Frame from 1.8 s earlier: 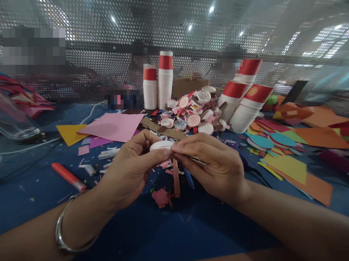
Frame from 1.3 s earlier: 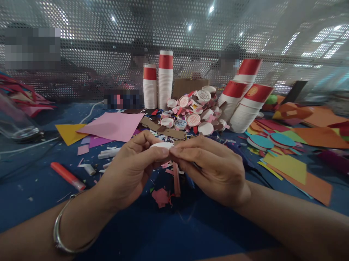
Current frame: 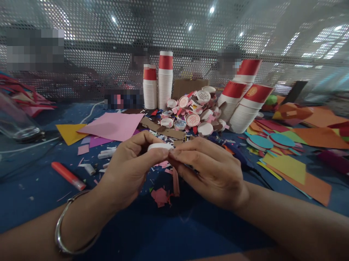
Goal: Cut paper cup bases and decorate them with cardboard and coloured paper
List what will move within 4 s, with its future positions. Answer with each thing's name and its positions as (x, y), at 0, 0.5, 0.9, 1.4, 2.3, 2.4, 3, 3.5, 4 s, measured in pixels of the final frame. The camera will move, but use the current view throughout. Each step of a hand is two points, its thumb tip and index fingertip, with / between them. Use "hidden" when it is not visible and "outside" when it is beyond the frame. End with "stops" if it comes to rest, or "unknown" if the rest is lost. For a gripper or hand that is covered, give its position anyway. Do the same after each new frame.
white paper cup base with brown strip: (160, 147) (161, 145) (163, 146) (165, 149) (167, 154) (167, 155) (168, 152) stops
left hand: (173, 150)/(164, 149) (174, 145)/(166, 148) (176, 144)/(166, 151) (178, 158)/(172, 151) (178, 165)/(175, 157) (178, 166)/(177, 156) (177, 158)/(184, 152) (175, 155)/(181, 157) (176, 160)/(180, 161)
right hand: (177, 162)/(170, 162) (177, 160)/(170, 161) (179, 160)/(173, 162) (181, 154)/(181, 152) (183, 155)/(172, 149) (184, 153)/(173, 148) (186, 153)/(174, 150) (186, 155)/(174, 152) (184, 154)/(175, 153)

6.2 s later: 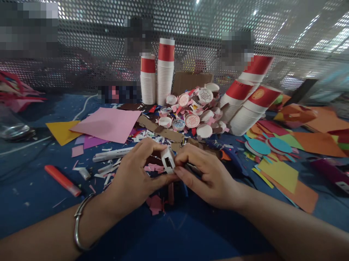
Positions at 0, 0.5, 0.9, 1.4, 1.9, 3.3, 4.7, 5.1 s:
white paper cup base with brown strip: (168, 160) (169, 159) (165, 148) (167, 151) (165, 148) (171, 151) (161, 155) (163, 156)
left hand: (176, 171)/(168, 157) (178, 171)/(173, 151) (169, 163)/(165, 137) (172, 168)/(169, 139) (162, 144)/(171, 146) (170, 154)/(168, 148) (159, 145)/(165, 151) (160, 145)/(165, 154)
right hand: (177, 169)/(179, 173) (177, 167)/(178, 170) (183, 144)/(182, 146) (181, 148)/(182, 148) (191, 137)/(193, 149) (180, 152)/(182, 158) (186, 147)/(191, 158) (183, 150)/(183, 155)

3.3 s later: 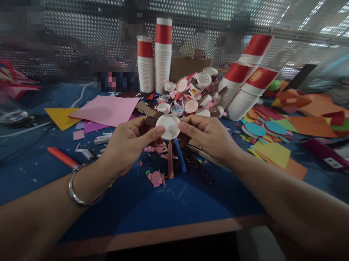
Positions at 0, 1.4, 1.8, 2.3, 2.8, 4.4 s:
white paper cup base with brown strip: (168, 127) (159, 133) (161, 133) (155, 128) (159, 129) (160, 135)
left hand: (167, 129)/(166, 126) (157, 124)/(163, 130) (158, 123)/(163, 131) (151, 118)/(161, 118) (161, 126)/(162, 125) (156, 133)/(160, 131)
right hand: (177, 125)/(179, 135) (183, 126)/(188, 136) (180, 128)/(181, 134) (174, 141)/(175, 141) (181, 130)/(180, 131) unknown

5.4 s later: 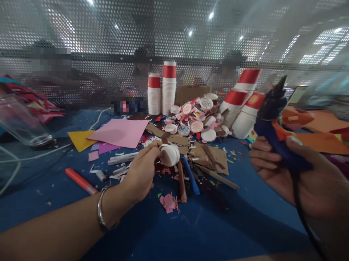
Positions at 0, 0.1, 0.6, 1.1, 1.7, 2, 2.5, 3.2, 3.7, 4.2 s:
white paper cup base with brown strip: (170, 154) (167, 155) (162, 154) (162, 151) (163, 151) (163, 149) (167, 151) (171, 152) (217, 192) (194, 176)
blue hot glue gun: (274, 129) (259, 129) (247, 141) (235, 136) (219, 139) (215, 140) (223, 140) (218, 144) (205, 149) (208, 147)
left hand: (164, 154)/(164, 151) (162, 154)/(163, 151) (159, 152)/(159, 148) (158, 149)/(158, 146) (158, 150)/(158, 148) (159, 150)/(158, 149) (162, 151)/(166, 146) (167, 156)/(170, 154) (207, 188)/(207, 189) (183, 173)/(189, 170)
right hand: (275, 142)/(270, 141) (269, 140)/(264, 139) (250, 143)/(250, 143) (240, 147)/(241, 150) (225, 147)/(229, 155) (219, 146)/(223, 156) (218, 145)/(218, 157) (211, 147)/(215, 158) (198, 156)/(195, 161) (192, 155)/(192, 164)

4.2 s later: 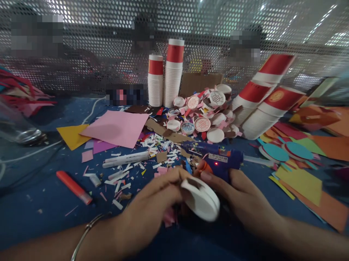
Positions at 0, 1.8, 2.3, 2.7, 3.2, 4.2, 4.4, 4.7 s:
white paper cup base with brown strip: (200, 199) hidden (167, 156) (166, 155) (160, 149) (165, 151) stops
blue hot glue gun: (218, 160) (232, 165) (233, 164) (233, 165) (241, 159) (233, 164) (232, 164) (233, 168)
right hand: (199, 170)/(196, 177) (219, 183)/(213, 194) (218, 180)/(207, 187) (218, 180)/(211, 192) (220, 175)/(222, 184) (215, 175)/(220, 193) (214, 178)/(222, 197) (214, 181)/(213, 195)

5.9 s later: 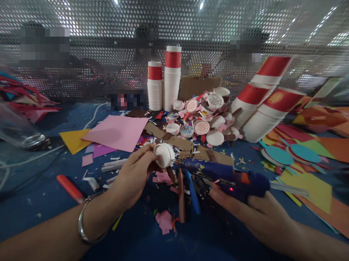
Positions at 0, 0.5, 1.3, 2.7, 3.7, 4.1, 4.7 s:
white paper cup base with brown strip: (164, 154) (165, 155) (164, 153) (170, 163) (153, 147) (147, 145) (150, 148)
blue hot glue gun: (231, 179) (233, 181) (232, 175) (233, 156) (242, 174) (238, 172) (232, 170)
left hand: (161, 154)/(165, 153) (161, 155)/(165, 154) (160, 154)/(163, 152) (171, 156)/(171, 154) (145, 149)/(147, 148) (142, 146)/(142, 147) (144, 148)/(146, 150)
right hand: (211, 191)/(202, 197) (211, 195)/(198, 192) (211, 187)/(206, 197) (214, 163)/(216, 178) (238, 165)/(257, 181) (178, 172)/(175, 173) (166, 172)/(166, 174)

